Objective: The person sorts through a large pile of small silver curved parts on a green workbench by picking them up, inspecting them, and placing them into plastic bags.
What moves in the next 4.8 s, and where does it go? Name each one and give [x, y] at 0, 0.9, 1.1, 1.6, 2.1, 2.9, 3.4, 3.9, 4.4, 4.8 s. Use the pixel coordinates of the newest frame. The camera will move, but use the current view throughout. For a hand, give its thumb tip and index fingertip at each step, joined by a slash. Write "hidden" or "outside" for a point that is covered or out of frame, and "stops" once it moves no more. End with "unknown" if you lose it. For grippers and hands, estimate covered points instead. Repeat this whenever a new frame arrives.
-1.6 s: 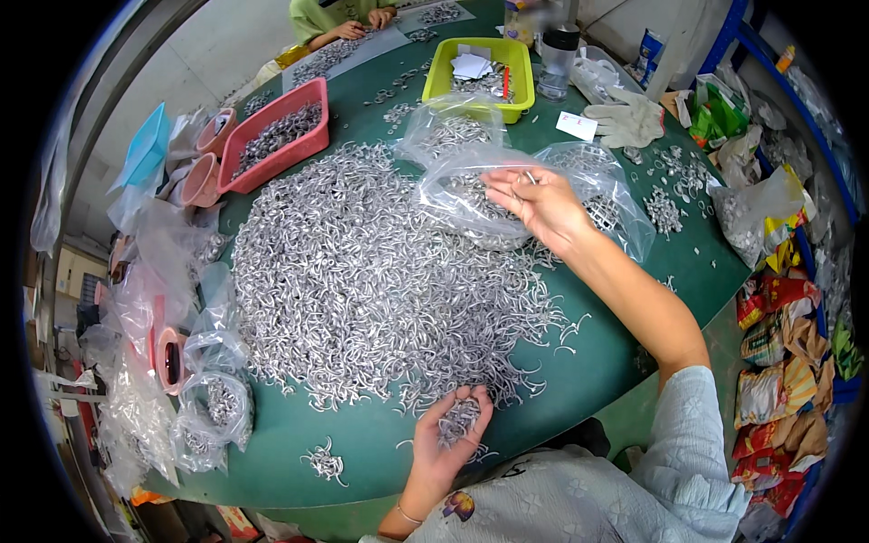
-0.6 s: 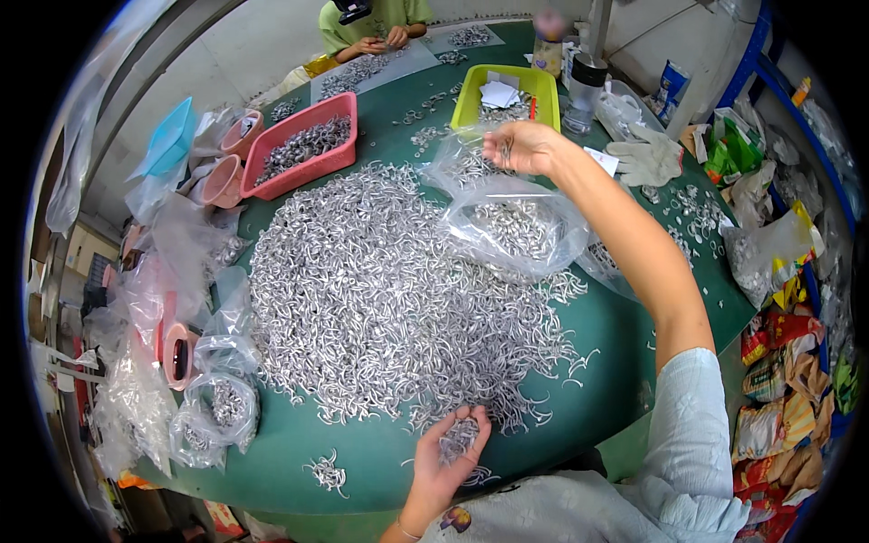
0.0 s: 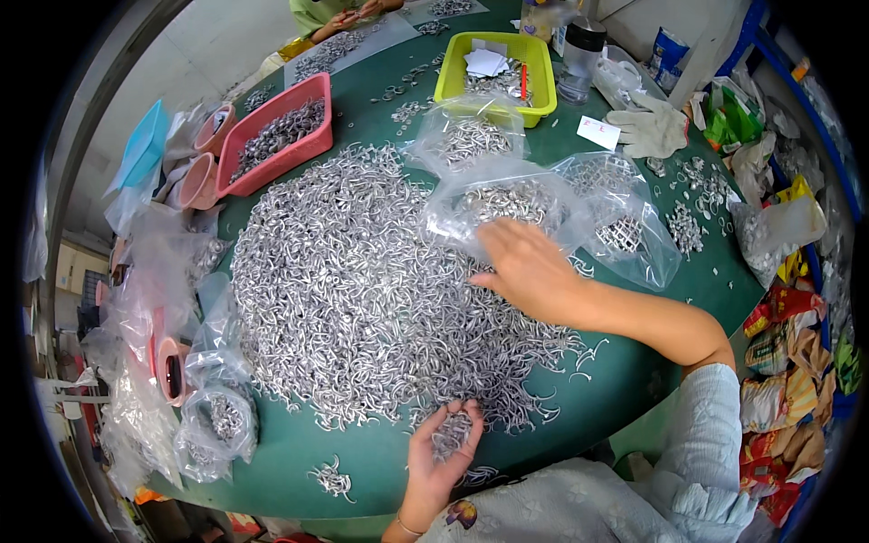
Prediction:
handful of silver curved parts: [449, 434] [447, 429] [443, 432] [443, 436] [444, 436] [448, 436] [448, 440] [444, 448] stops
open clear plastic bag of silver parts: [502, 208] [493, 227] [493, 223] [503, 225] [507, 232] [503, 230] [496, 240] [499, 248] [500, 246] [514, 228]
left hand: [439, 410]/[448, 407] [435, 406]/[445, 404] [432, 408]/[441, 405] [431, 409]/[440, 406] [432, 409]/[442, 408] [436, 411]/[445, 408] [434, 414]/[445, 412] [429, 424]/[439, 419] [439, 428]/[452, 423] [432, 430]/[442, 425]
right hand: [484, 267]/[487, 248] [520, 228]/[507, 214] [526, 242]/[508, 231] [531, 243]/[518, 222] [552, 300]/[526, 277] [516, 272]/[494, 240] [513, 265]/[496, 225] [569, 286]/[523, 277] [512, 208]/[493, 186] [497, 195]/[499, 184]

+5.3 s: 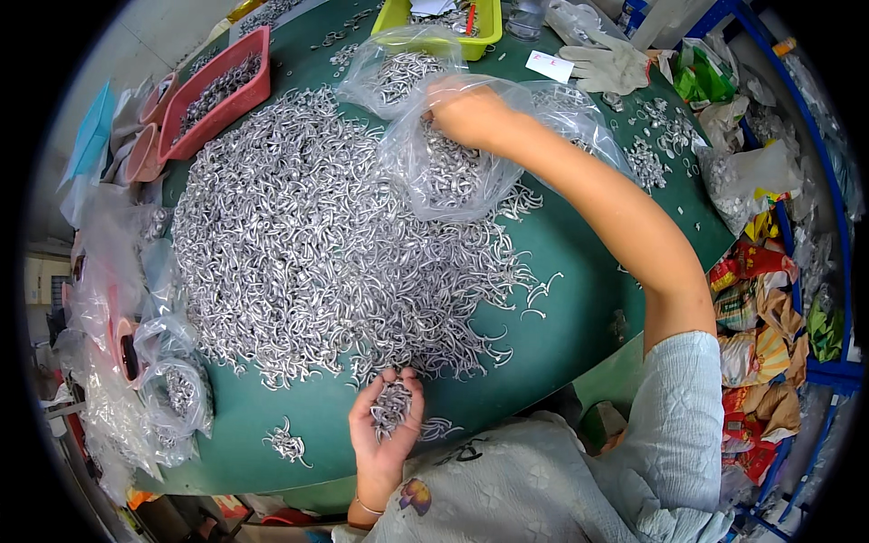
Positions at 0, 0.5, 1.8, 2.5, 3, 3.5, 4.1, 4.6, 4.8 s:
handful of silver curved parts: [391, 407] [392, 409] [401, 403] [398, 404] [396, 411] [399, 394] [431, 367] [422, 240] [427, 175]
open clear plastic bag of silver parts: [451, 152] [451, 151] [465, 147] [471, 144] [459, 145] stops
left hand: [373, 381]/[381, 372] [375, 380]/[382, 372] [383, 376]/[394, 371] [382, 378]/[398, 370] [377, 386]/[388, 378] [372, 369]/[391, 333] [401, 340]/[438, 300] [399, 215]/[426, 177] [399, 156]/[430, 122]
right hand: [432, 121]/[435, 111] [426, 123]/[432, 111] [450, 176]/[447, 151] [449, 156]/[454, 121] [466, 230]/[469, 200] [506, 245]/[470, 216] [524, 313]/[513, 302] stops

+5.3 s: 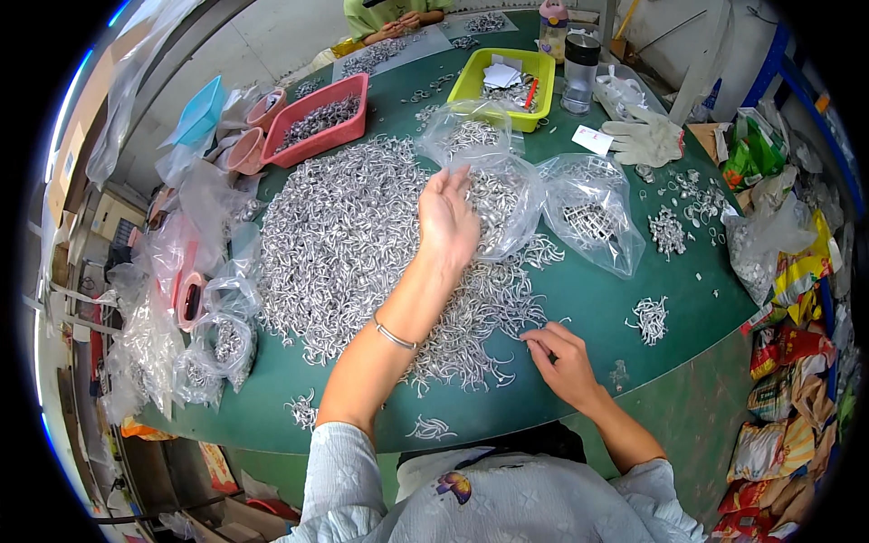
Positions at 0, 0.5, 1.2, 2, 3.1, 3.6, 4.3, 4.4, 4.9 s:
small cluster of silver curved parts: [430, 429] [430, 429] [430, 429] [430, 429] hidden [467, 450] [613, 396] [612, 398] hidden
small heap of silver curved parts: [649, 320] [649, 320] [649, 320] [649, 320] [649, 320] [649, 320] [627, 336] [620, 357] [597, 391]
left hand: [446, 167]/[470, 162] [467, 256]/[486, 242] [360, 420]/[360, 394] [351, 410]/[351, 396] [431, 442]/[457, 443] [471, 430]/[492, 435] [613, 373]/[639, 380] [610, 373]/[637, 376] [604, 371]/[626, 367]
right hand: [531, 343]/[525, 336] [538, 335]/[527, 323] [442, 409]/[430, 402] [471, 423]/[461, 401] [424, 438]/[399, 408] [491, 455]/[487, 438] [611, 349]/[613, 316] [606, 367]/[606, 334] [587, 401]/[591, 377]

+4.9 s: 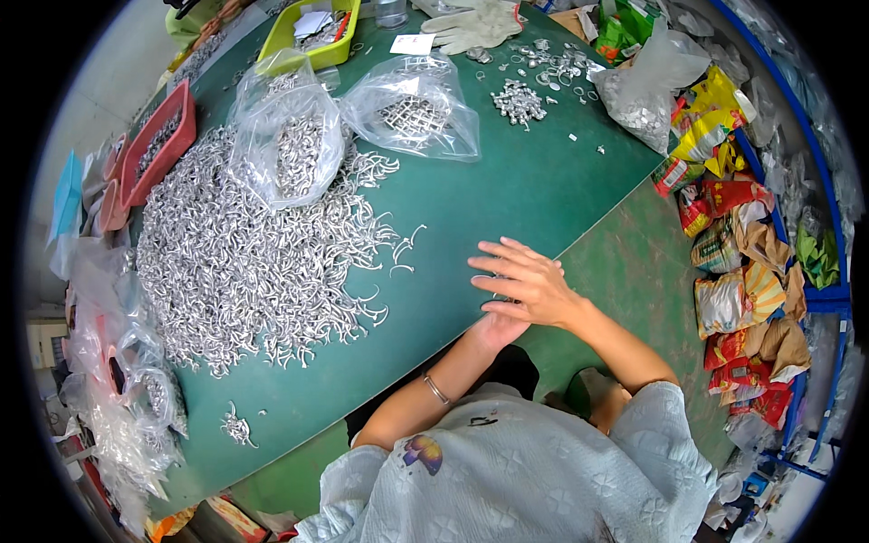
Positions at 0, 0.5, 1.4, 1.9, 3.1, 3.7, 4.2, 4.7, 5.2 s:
small heap of silver curved parts: [502, 295] [495, 314] [519, 345] hidden hidden hidden hidden hidden hidden
left hand: [507, 271]/[530, 259] [507, 281]/[535, 267] [520, 308]/[542, 288] [365, 246]/[384, 221] [262, 113]/[257, 121] [256, 114]/[254, 109] [322, 346]/[305, 318] [323, 364]/[304, 342] [331, 368]/[323, 348]
right hand: [491, 309]/[484, 282] [493, 327]/[491, 314] [526, 329]/[514, 323] [332, 256]/[314, 247] [418, 217]/[411, 214] [406, 218]/[400, 215] [359, 327]/[334, 313] [390, 279]/[370, 269] [378, 308]/[361, 294]

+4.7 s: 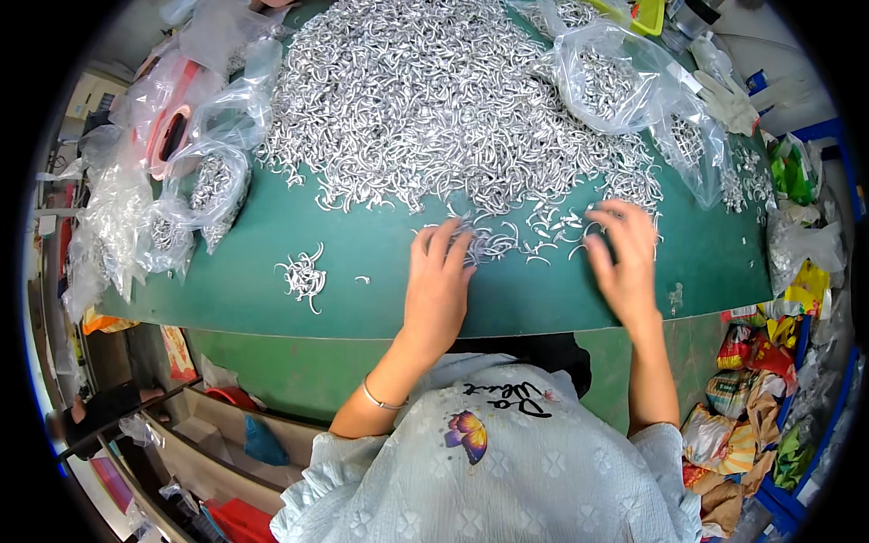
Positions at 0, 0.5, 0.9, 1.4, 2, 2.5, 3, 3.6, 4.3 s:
small bunch of silver curved parts: hidden hidden hidden [452, 284] [483, 307] [491, 316] stops
left hand: [466, 269]/[470, 235] [488, 280]/[502, 256] [451, 283]/[451, 255] [444, 295]/[439, 271] [476, 316]/[475, 303] [479, 321]/[487, 303] [474, 332]/[488, 307] [482, 324]/[487, 306] [485, 327]/[491, 293]
right hand: [597, 241]/[595, 221] [574, 257]/[575, 235] [579, 248]/[581, 230] [523, 262]/[528, 251] [528, 280]/[534, 273] [517, 264]/[518, 254] [516, 272]/[515, 254] [510, 281]/[514, 269] [508, 304]/[499, 283]

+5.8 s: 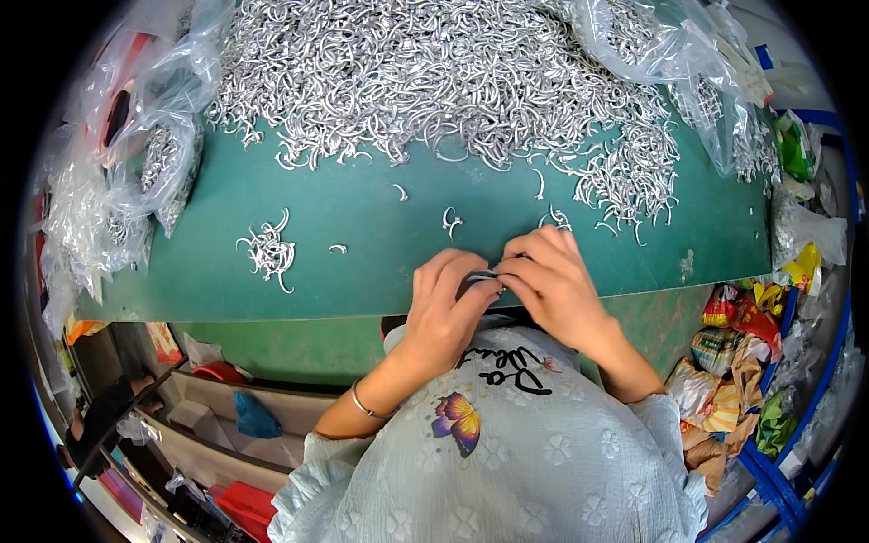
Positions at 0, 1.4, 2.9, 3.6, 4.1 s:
small bunch of silver curved parts: [482, 277] [503, 288] [495, 277] stops
right hand: [513, 273]/[511, 264] [533, 266]/[535, 255] [566, 226]/[573, 216] [535, 233]/[541, 222] [565, 215]/[573, 210]

